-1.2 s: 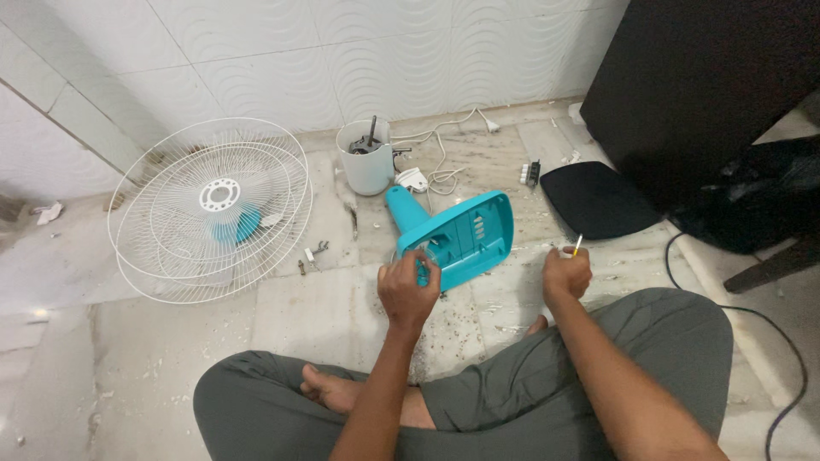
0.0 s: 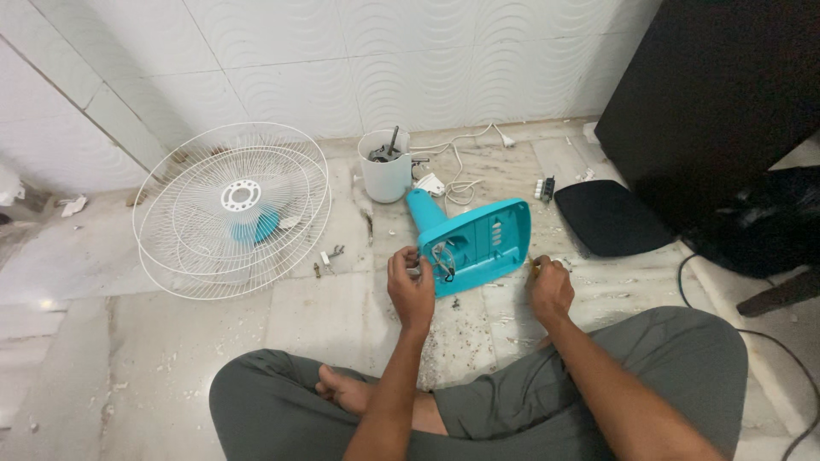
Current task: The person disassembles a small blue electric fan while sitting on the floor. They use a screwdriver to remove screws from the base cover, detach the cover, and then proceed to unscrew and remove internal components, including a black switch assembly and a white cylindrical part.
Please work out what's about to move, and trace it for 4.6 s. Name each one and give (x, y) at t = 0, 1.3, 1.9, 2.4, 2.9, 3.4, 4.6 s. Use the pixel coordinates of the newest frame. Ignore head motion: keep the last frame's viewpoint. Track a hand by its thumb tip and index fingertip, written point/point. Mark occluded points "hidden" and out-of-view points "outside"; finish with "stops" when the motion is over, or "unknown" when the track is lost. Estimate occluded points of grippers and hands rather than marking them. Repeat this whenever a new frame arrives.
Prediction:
yellow-handled screwdriver: (534, 268) hidden hidden hidden hidden (560, 267) (560, 267)
left hand: (423, 259)/(415, 250) (329, 259)/(355, 227) (318, 263)/(345, 231) (321, 264)/(351, 234) (346, 258)/(370, 238) (387, 259)/(387, 254) (457, 275)/(450, 259)
right hand: (535, 272)/(538, 263) (523, 243)/(487, 242) (517, 248)/(483, 246) (520, 245)/(486, 240) (563, 235)/(530, 225) (579, 221)/(572, 222) (471, 290)/(464, 270)

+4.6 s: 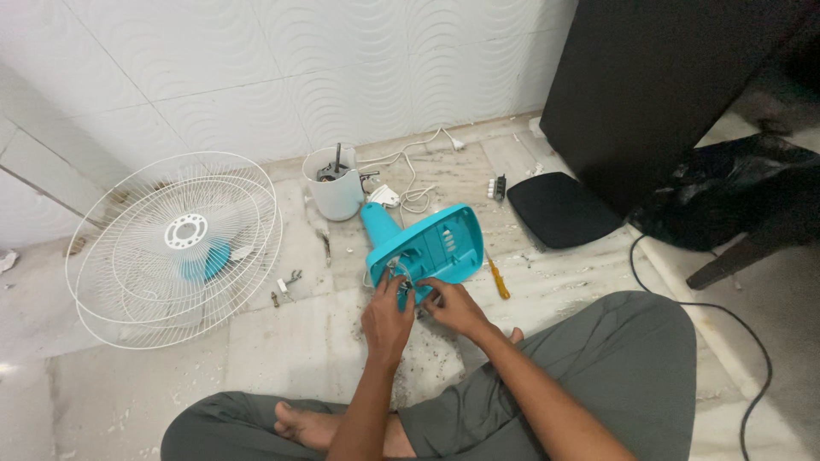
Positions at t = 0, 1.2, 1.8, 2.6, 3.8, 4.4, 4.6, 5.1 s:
white cylindrical capacitor: hidden (402, 270) (406, 277) (401, 274) (418, 280) stops
small bundle of wires: (407, 279) (414, 289) (416, 296) (416, 294) (434, 284) (432, 277) (438, 276) (469, 283)
left hand: (409, 293)/(401, 277) (415, 289)/(404, 295) (407, 300)/(397, 289) (407, 288)/(394, 282) (412, 296)/(404, 274) (419, 281)/(408, 267) stops
right hand: (427, 305)/(418, 286) (420, 290)/(415, 272) (419, 293)/(423, 271) (420, 298)/(409, 278) (430, 287)/(428, 270) (433, 278)/(426, 261) (443, 280)/(435, 261) (478, 279)/(478, 277)

